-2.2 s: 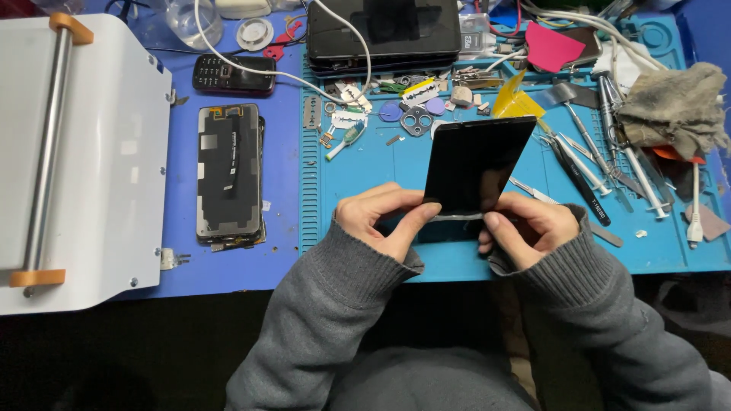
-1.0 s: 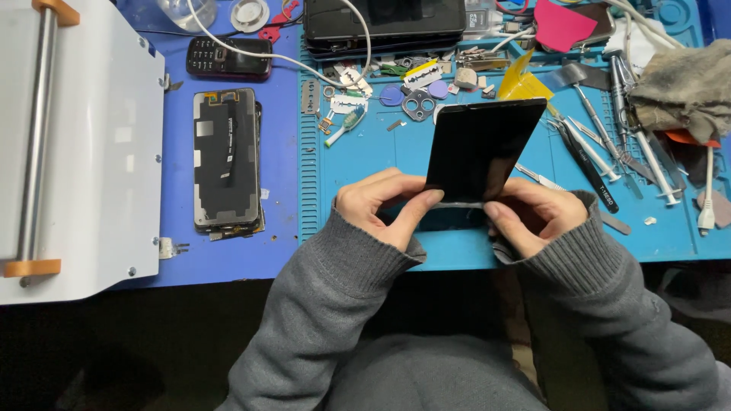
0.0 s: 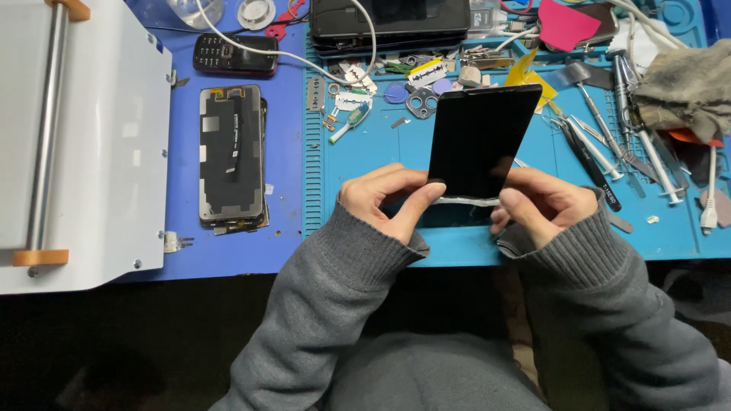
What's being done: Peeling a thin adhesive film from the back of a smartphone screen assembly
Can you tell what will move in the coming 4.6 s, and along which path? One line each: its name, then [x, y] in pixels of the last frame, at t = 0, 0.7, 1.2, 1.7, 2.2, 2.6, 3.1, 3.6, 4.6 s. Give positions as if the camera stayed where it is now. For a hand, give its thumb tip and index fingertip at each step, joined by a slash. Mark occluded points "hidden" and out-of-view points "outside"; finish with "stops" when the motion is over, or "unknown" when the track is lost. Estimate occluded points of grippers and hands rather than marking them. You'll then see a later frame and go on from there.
black smartphone screen assembly: [479, 153] [475, 150] [445, 142] [454, 131] [444, 136] [437, 142] [419, 135] [446, 124] [421, 127]
rolled whitish adhesive film: [467, 201] [461, 199] [456, 184] [459, 183] [444, 191] [446, 194] [439, 187] [440, 184] [429, 184]
left hand: [441, 181]/[442, 183] [440, 184]/[435, 191] [427, 168]/[425, 167] [435, 168]/[431, 162] [362, 107]/[357, 69] [375, 132]/[488, 117] [351, 145]/[480, 102] [395, 132]/[503, 127] [368, 134]/[479, 111]
right hand: [501, 187]/[491, 178] [487, 195]/[492, 200] [495, 176]/[478, 173] [492, 158]/[477, 171] [486, 172]/[466, 186] [484, 173]/[462, 166] [479, 155]/[461, 206] [475, 161]/[487, 215] [464, 174]/[462, 189]

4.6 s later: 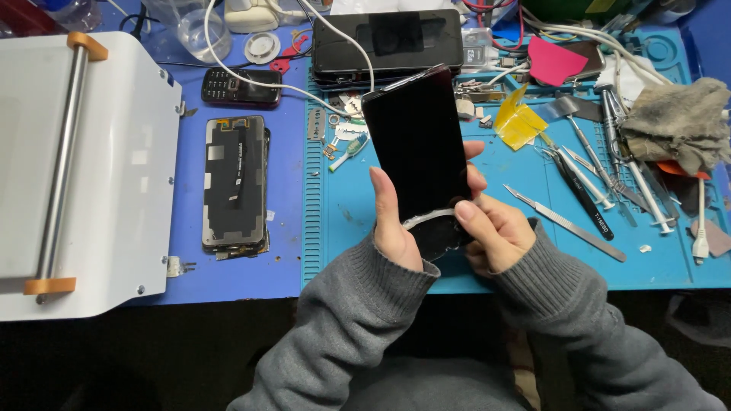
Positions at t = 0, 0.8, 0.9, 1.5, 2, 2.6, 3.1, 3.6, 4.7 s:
black smartphone screen assembly: [421, 163] [429, 168] [423, 165] [431, 170] [420, 171] [415, 167] [412, 170] [411, 172] [403, 171]
left hand: [370, 174]/[476, 151] [376, 176]/[481, 157] [370, 177]/[475, 154] [378, 176]/[485, 162] [369, 180]/[474, 159] [363, 187]/[469, 155] [359, 190]/[460, 156] [357, 192]/[459, 157] [351, 198]/[451, 155]
right hand: [464, 206]/[462, 220] [479, 210]/[469, 223] [478, 222]/[457, 216] [479, 218]/[473, 234] [471, 209]/[468, 240] [467, 199]/[467, 225] [475, 222]/[448, 196] [471, 207]/[449, 204] [470, 204]/[448, 186]

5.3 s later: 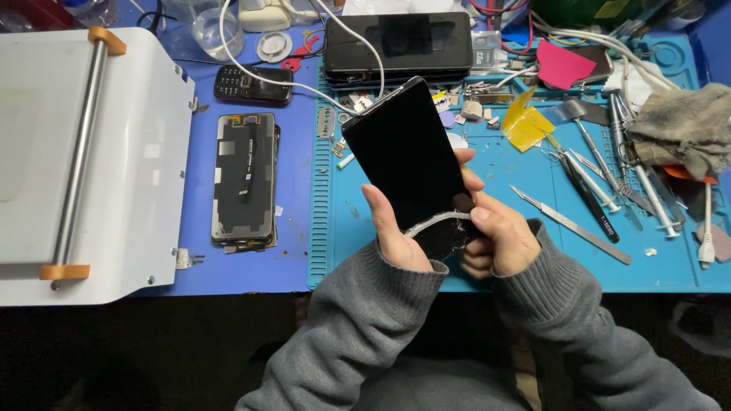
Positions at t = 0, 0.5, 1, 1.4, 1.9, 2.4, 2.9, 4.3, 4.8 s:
black smartphone screen assembly: [415, 170] [415, 170] [413, 168] [413, 169] [416, 170] [428, 169] [433, 168] stops
left hand: [362, 190]/[463, 158] [365, 190]/[468, 157] [365, 186]/[469, 158] [363, 188]/[466, 157] [364, 188]/[467, 157] [375, 194]/[482, 169] [380, 190]/[487, 169] [382, 169]/[486, 158] [384, 169]/[487, 158]
right hand: [476, 208]/[446, 191] [473, 209]/[458, 213] [471, 207]/[456, 212] [486, 225]/[445, 199] [470, 220]/[457, 191] [465, 211]/[447, 208] [468, 207]/[461, 222] [470, 220]/[457, 195] [472, 215]/[462, 187]

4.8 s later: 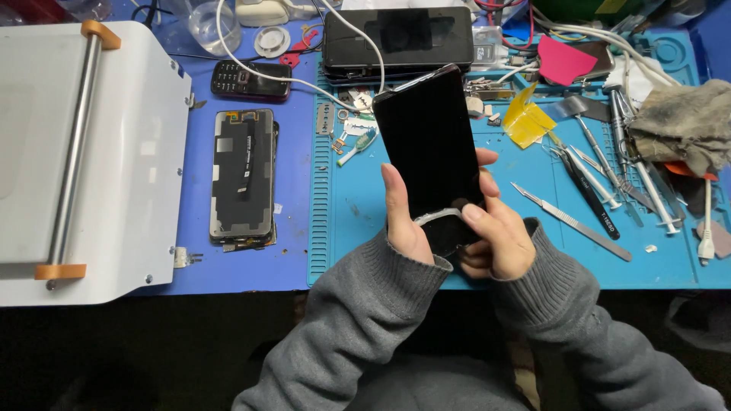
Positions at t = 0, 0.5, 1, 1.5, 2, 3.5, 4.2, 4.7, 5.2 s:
black smartphone screen assembly: [432, 161] [446, 164] [439, 163] [433, 161] [427, 165] [434, 165] [438, 170] [443, 170] [450, 171]
rolled whitish adhesive film: [441, 212] [450, 223] [450, 221] [450, 218] [448, 222] [447, 225] [454, 229] [462, 225] [452, 230]
left hand: [385, 166]/[489, 156] [399, 188]/[505, 164] [381, 190]/[496, 166] [383, 176]/[486, 160] [375, 180]/[489, 162] [379, 179]/[490, 161] [387, 190]/[495, 170] [388, 189]/[500, 170] [396, 199]/[504, 180]
right hand: [473, 213]/[463, 185] [476, 212]/[470, 225] [481, 220]/[463, 200] [459, 230]/[454, 214] [447, 207]/[460, 204] [462, 221]/[468, 194] [441, 231]/[443, 204] [445, 220]/[447, 208] [451, 216]/[439, 206]

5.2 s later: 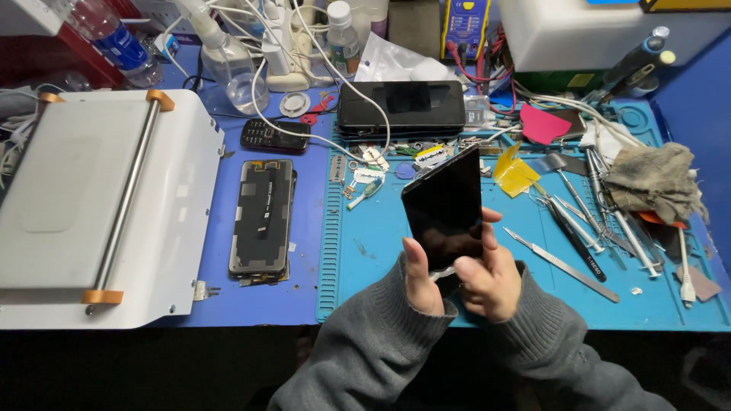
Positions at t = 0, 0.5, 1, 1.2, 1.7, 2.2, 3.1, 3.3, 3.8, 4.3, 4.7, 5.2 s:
black smartphone screen assembly: [447, 217] [441, 211] [437, 212] [440, 209] [426, 208] [418, 225] [425, 230] [421, 223] [422, 229] [422, 228] [424, 229] [419, 221]
rolled whitish adhesive film: [451, 271] [451, 264] [457, 265] [458, 265] [455, 251] [463, 237] [476, 245] [471, 246] [475, 246] [476, 244] [475, 247] [469, 247]
left hand: [399, 240]/[493, 225] [393, 223]/[476, 226] [420, 244]/[490, 203] [395, 233]/[485, 207] [386, 236]/[448, 176] [401, 218]/[423, 189] [431, 218]/[470, 210] [426, 216]/[468, 207] [418, 218]/[471, 216] [424, 218]/[474, 218] [430, 228]/[476, 216] [416, 218]/[466, 210]
right hand: [449, 257]/[438, 248] [467, 262]/[461, 236] [443, 267]/[446, 243] [449, 271]/[447, 246] [461, 259]/[459, 241] [490, 226]/[490, 225] [454, 266]/[473, 218] [465, 272]/[472, 218] [453, 267]/[472, 229] [448, 266]/[470, 233] [451, 276]/[468, 219] [464, 277]/[472, 216]

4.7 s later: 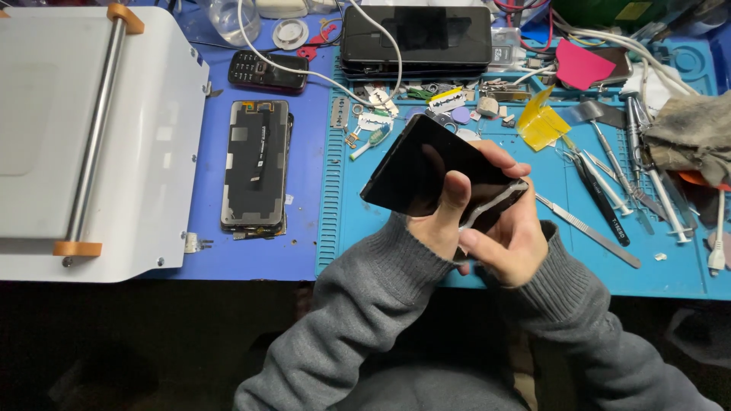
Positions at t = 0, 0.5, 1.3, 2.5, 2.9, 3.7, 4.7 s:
left hand: [455, 179]/[506, 166] [437, 165]/[495, 158] [436, 163]/[495, 160] [447, 157]/[494, 160] [454, 159]/[499, 160] [446, 160]/[497, 164] [434, 152]/[490, 160]
right hand: [463, 234]/[488, 170] [477, 235]/[492, 166] [478, 229]/[492, 167] [476, 211]/[492, 177] [473, 209]/[490, 170] [477, 208]/[491, 176] [482, 210]/[496, 177]

